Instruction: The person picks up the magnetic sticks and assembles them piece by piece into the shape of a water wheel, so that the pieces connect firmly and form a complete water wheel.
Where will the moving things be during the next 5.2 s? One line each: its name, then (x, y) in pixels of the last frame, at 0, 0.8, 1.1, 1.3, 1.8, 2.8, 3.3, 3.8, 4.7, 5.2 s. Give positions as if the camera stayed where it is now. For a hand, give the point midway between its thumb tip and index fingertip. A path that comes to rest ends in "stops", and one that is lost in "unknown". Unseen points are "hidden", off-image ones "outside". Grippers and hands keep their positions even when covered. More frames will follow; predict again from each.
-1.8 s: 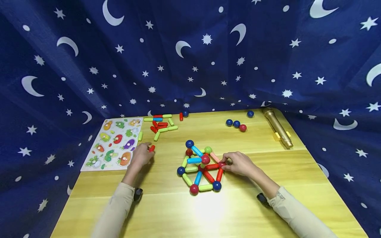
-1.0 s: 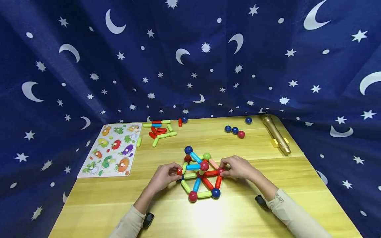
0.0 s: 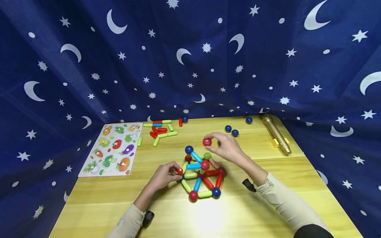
red magnetic stick: (180, 172) (180, 174) (181, 173) (179, 171) (185, 158) stops
red magnetic ball: (207, 141) (181, 169) (181, 167) (187, 153) stops
lime green magnetic stick: (156, 141) (156, 141) (156, 141) (156, 141) (156, 141) (160, 139) (195, 168) (193, 168) (187, 164) (187, 164)
lime green magnetic stick: (140, 141) (140, 141) (140, 141) (140, 141) (140, 141) (140, 141) (140, 141) (140, 141) (159, 149) (175, 176)
right hand: (211, 144) (184, 171) (189, 165) (214, 154) (224, 179) (224, 181) (224, 183) (222, 185) (217, 192) (217, 192)

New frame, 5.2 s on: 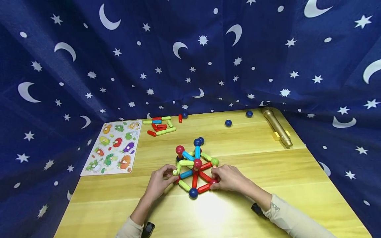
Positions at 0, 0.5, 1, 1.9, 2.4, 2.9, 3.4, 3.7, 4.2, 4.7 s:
blue magnetic ball: (201, 140) (202, 142) (204, 143) (174, 159) (173, 166) (176, 156) stops
lime green magnetic stick: (175, 173) (175, 173) (175, 172) (176, 170) (176, 172) (175, 169) (177, 161) (177, 161) (177, 161) hidden
red magnetic stick: (152, 134) (152, 134) (152, 134) (152, 134) (152, 134) (152, 134) (152, 134) (153, 134) (152, 140) (186, 166)
left hand: (180, 175) (182, 177) (181, 177) (182, 174) (182, 173) (181, 172) (168, 149) (156, 135) (158, 144) (192, 169)

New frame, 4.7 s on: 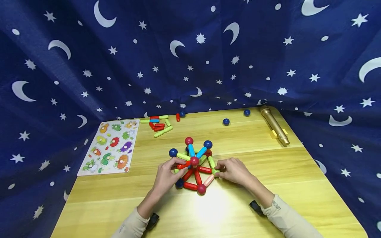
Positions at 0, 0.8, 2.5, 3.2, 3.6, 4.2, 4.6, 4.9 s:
blue magnetic ball: (226, 122) (226, 122) (226, 122) (226, 122) (226, 123) (190, 128) (171, 153) (170, 159)
red magnetic stick: (183, 165) (183, 154) stops
lime green magnetic stick: (159, 134) hidden (171, 150) (175, 163) stops

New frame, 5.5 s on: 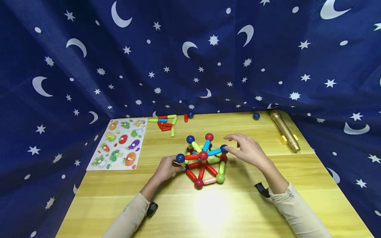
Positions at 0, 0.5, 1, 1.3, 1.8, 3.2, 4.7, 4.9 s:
lime green magnetic stick: (173, 132) (173, 132) (173, 132) (174, 131) (178, 140) (188, 142) stops
red magnetic stick: (166, 129) (166, 129) (166, 129) (166, 129) (166, 129) (166, 129) (191, 118) (201, 126)
left hand: (188, 168) (186, 166) (180, 154) (177, 130) (181, 137) (196, 139) (195, 120) (206, 127)
right hand: (227, 145) (229, 154) stops

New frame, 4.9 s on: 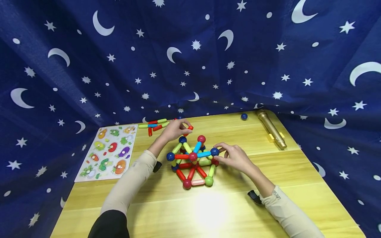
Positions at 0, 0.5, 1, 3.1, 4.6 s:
magnetic stick-and-ball water wheel: (193, 162) (194, 162) (193, 162) (198, 174) (198, 174)
red magnetic stick: (189, 129) (195, 137) (196, 140) (180, 159) (180, 159)
red magnetic stick: (150, 132) (150, 132) (150, 132) hidden (196, 144)
left hand: (194, 129) (201, 138) (202, 142) unknown
right hand: (218, 155) (218, 155) (218, 155) (208, 149) (208, 148)

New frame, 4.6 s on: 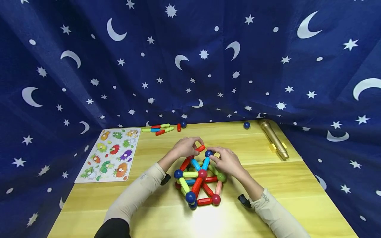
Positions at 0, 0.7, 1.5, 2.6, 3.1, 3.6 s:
magnetic stick-and-ball water wheel: (201, 180) (199, 178) (197, 177) (201, 172) (197, 169) (196, 166)
red magnetic ball: (191, 156) hidden hidden (182, 167) stops
blue magnetic ball: (179, 174) (179, 174) (176, 175) (199, 185) (204, 177) (205, 174)
blue magnetic ball: (190, 197) (190, 197) (193, 195) (223, 179) (220, 161) (218, 158)
lime green magnetic stick: (190, 174) (190, 174) (188, 173) (202, 173) (201, 166) (201, 163)
lime green magnetic stick: hidden hidden hidden (198, 192) (204, 184) (204, 181)
red magnetic stick: (197, 186) (197, 186) (197, 182) (213, 170) (208, 158) (208, 156)
lime green magnetic stick: (185, 185) (185, 185) (184, 185) (211, 182) (213, 168) (212, 165)
red magnetic stick: (185, 164) (185, 164) (181, 164) (190, 175) (192, 174) (193, 172)
red magnetic stick: (201, 149) (198, 153) (196, 151) (185, 159) (179, 161) (179, 159)
left hand: (205, 151) (204, 155) (210, 151) (194, 149) (183, 151) (183, 149)
right hand: (212, 154) (210, 153) (216, 189) (219, 166) (219, 150) (221, 153)

